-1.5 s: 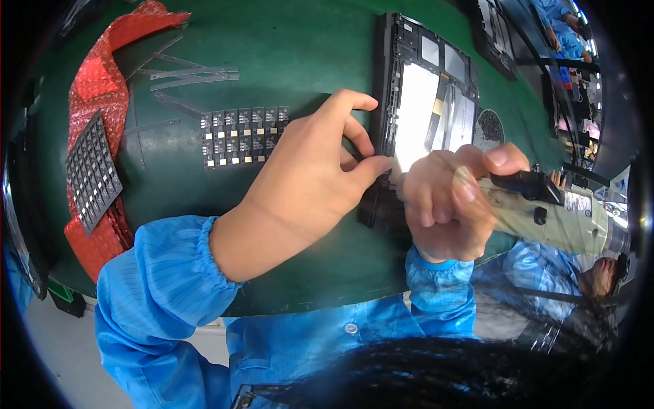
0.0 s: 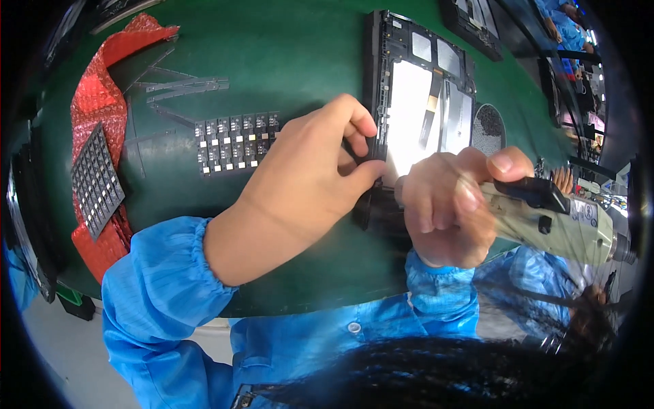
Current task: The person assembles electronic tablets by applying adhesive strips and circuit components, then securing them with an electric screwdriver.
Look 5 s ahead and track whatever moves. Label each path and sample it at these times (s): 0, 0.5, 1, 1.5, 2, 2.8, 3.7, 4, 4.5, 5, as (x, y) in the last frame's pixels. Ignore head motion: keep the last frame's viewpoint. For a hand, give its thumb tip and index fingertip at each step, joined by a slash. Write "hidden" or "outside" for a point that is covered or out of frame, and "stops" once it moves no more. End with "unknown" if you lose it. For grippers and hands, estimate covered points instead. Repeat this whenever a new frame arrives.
beige electric screwdriver: (542, 222) (532, 218) (491, 180) (583, 227) (581, 202) (566, 185) (570, 201) (575, 209) (583, 222) (577, 224)
open tablet assembly: (424, 107) (422, 108) (402, 105) (368, 46) outside stops
open tablet assembly: hidden hidden outside outside outside hidden (437, 151) stops
panel of small circuit boards: (238, 143) (238, 143) (238, 143) (238, 143) (238, 143) (238, 143) (272, 138) (274, 149) (283, 209) (278, 221)
left hand: (375, 170)/(366, 136) (371, 170)/(363, 137) (363, 239)/(364, 151) (318, 93)/(317, 60) unknown
right hand: (459, 181)/(502, 150) (442, 178)/(481, 155) (402, 166)/(434, 146) (570, 192)/(576, 177) (561, 171)/(571, 156) (542, 154)/(548, 146) (553, 170)/(558, 152) (558, 179)/(565, 157) (560, 189)/(569, 164) (561, 192)/(570, 165)

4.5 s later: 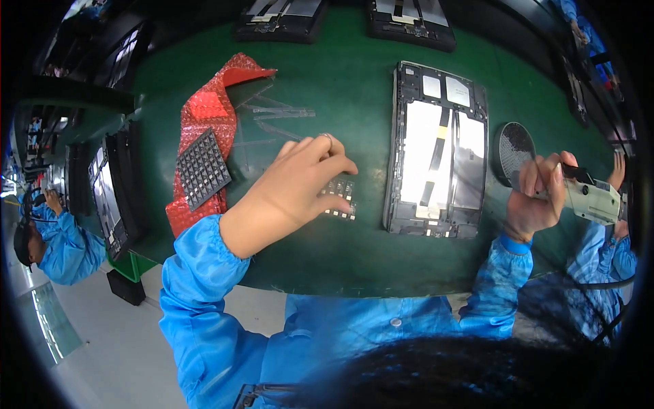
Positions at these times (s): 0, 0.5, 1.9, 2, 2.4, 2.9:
beige electric screwdriver: (588, 198) (582, 202) (581, 203) (583, 202) (584, 202) (519, 169)
small black circuit strip: hidden (350, 186) (364, 179) (379, 179) (397, 185) (393, 184)
left hand: (346, 206)/(352, 171) (328, 222)/(339, 184) (364, 189)/(367, 171) (369, 192)/(370, 176) (391, 189)/(390, 177) (396, 190)/(381, 173)
right hand: (559, 172)/(563, 147) (561, 176)/(564, 148) (558, 182)/(562, 153) (558, 182)/(562, 152) (560, 179)/(563, 149) (437, 144)/(454, 112)

